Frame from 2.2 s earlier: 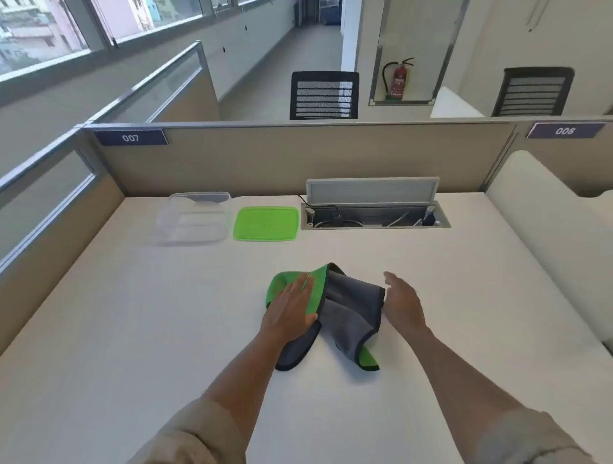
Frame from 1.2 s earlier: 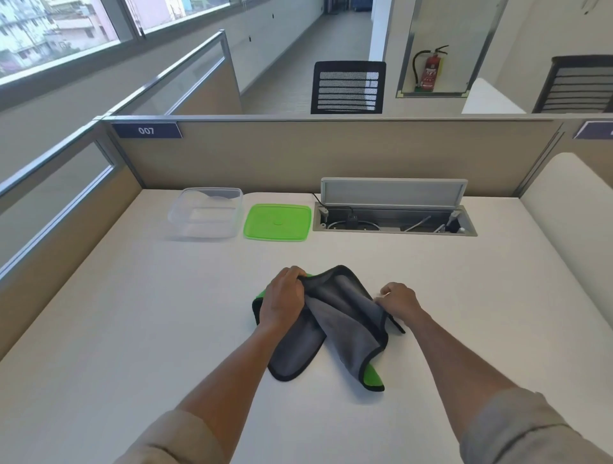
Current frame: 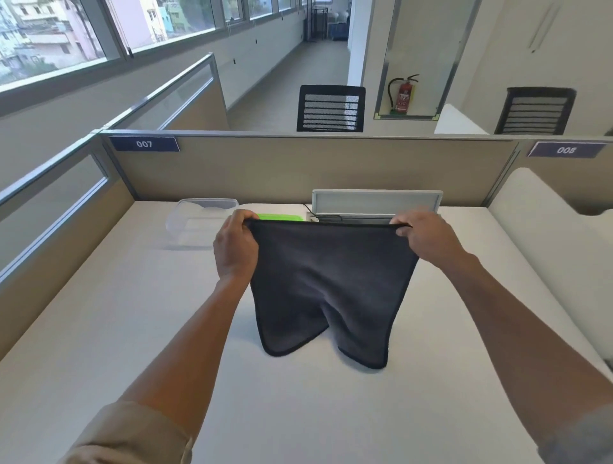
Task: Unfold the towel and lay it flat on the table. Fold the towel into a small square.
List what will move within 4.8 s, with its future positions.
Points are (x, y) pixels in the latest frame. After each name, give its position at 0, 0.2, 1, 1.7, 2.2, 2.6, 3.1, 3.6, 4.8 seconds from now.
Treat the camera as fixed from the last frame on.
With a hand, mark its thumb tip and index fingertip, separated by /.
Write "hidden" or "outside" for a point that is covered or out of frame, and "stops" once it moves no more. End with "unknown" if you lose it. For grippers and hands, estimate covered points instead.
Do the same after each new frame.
green and grey towel: (330, 285) (330, 277) (326, 280) (329, 288) (329, 297) (329, 298) (327, 296) (327, 296) (317, 294)
left hand: (239, 229)/(252, 217) (230, 214)/(242, 205) (232, 201)/(244, 196) (254, 258)/(264, 253) (253, 318)/(260, 316) (264, 318)/(259, 321) (261, 276)/(259, 269) (265, 269)/(260, 267) (261, 259)/(257, 258)
right hand: (400, 230)/(393, 227) (407, 213)/(402, 211) (408, 209)/(401, 204) (410, 255)/(399, 252) (419, 338)/(402, 331) (418, 348)/(407, 342) (332, 312)/(336, 303) (256, 326)/(268, 309) (256, 327)/(250, 311)

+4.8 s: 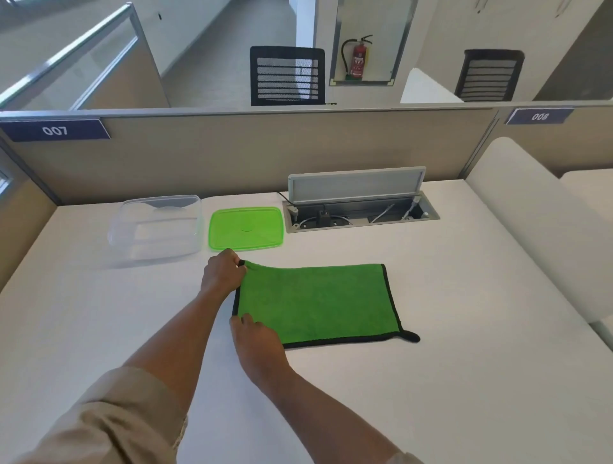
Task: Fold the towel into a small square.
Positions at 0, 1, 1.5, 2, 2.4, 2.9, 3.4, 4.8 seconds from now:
green and grey towel: (316, 303) (351, 308) (356, 303) (353, 306) stops
left hand: (242, 268)/(237, 267) (357, 252)/(348, 249) (380, 264)/(373, 263) (376, 294)/(380, 281) (343, 311)/(327, 280) (342, 348)/(331, 313) (318, 348)/(324, 334) (315, 343)/(319, 330)
right hand: (252, 357)/(241, 339) (373, 331)/(371, 321) (400, 337)/(398, 330) (399, 346)/(391, 326) (396, 353)/(380, 326) (398, 350)/(380, 331) (402, 344)/(382, 333) (398, 348)/(389, 341)

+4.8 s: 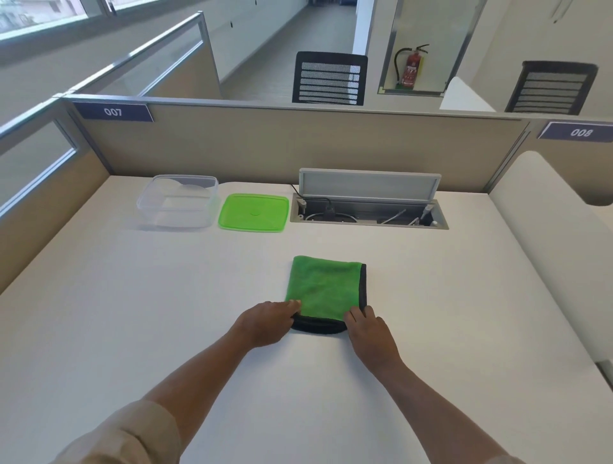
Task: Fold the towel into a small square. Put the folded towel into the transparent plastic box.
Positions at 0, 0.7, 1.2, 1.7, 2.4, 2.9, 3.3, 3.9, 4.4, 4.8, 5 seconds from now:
green and grey towel: (327, 293) (327, 287) (324, 274) (326, 272) (330, 272) (325, 274) (327, 274) (324, 278) (298, 278) (256, 260) (229, 245)
left hand: (285, 319)/(293, 310) (288, 301)/(291, 297) (290, 282)/(289, 280) (294, 257)/(290, 259) (301, 265)/(307, 258) (298, 277)/(310, 266) (301, 273)/(293, 256) (299, 275)/(296, 271) (270, 276)/(271, 271) (227, 258)/(229, 256) (199, 241)/(204, 242)
right hand: (365, 340)/(357, 332) (353, 333)/(352, 322) (355, 295)/(354, 291) (355, 270)/(360, 266) (358, 272)/(358, 256) (347, 276)/(350, 274) (347, 279)/(364, 274) (345, 280)/(368, 278) (322, 279)/(331, 282) (281, 263)/(294, 260) (259, 248)/(270, 242)

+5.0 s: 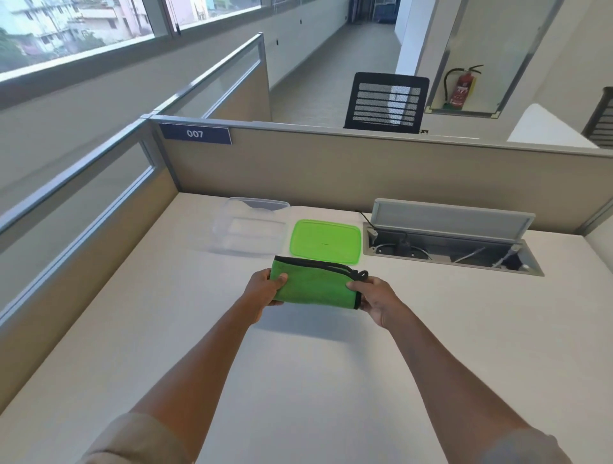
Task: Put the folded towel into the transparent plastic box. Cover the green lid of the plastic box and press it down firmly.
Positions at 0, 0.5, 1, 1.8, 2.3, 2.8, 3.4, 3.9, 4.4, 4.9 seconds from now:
green and grey towel: (316, 283) (263, 221) (250, 211) (252, 225) (253, 225) (248, 219) stops
green plastic lid: (326, 241) (326, 241) (326, 241) (326, 241) (326, 241) (326, 241) (324, 241) (326, 243) (338, 232) (306, 218)
left hand: (284, 276)/(285, 277) (231, 213)/(232, 219) (226, 205)/(218, 205) (232, 221)/(214, 197) (233, 222)/(213, 202) (248, 203)/(242, 184) (294, 254)/(304, 249) (298, 248)/(305, 247) (305, 218)/(307, 218) (270, 209)/(259, 195)
right hand: (346, 288)/(354, 281) (290, 219)/(299, 216) (274, 209)/(287, 205) (282, 224)/(279, 202) (282, 226)/(281, 205) (286, 210)/(289, 203) (349, 266)/(348, 256) (363, 266)/(356, 258) (375, 236)/(372, 231) (339, 200)/(346, 198)

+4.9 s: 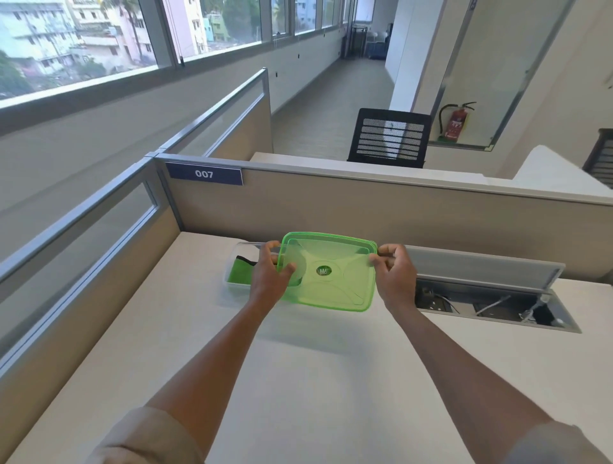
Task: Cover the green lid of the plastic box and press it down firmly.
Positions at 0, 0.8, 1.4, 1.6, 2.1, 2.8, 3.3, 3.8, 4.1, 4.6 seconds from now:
green plastic lid: (327, 271) (267, 266) stops
left hand: (290, 264)/(277, 247) (237, 259)/(225, 246) (239, 259)/(229, 247) (239, 258)/(230, 246) (240, 260)/(229, 244) (240, 263)/(229, 243) (240, 249)/(232, 240) (234, 237)/(230, 249) stops
right hand: (369, 256)/(375, 253) (297, 262)/(303, 250) (300, 259)/(305, 247) (301, 259)/(304, 246) (301, 265)/(302, 244) stops

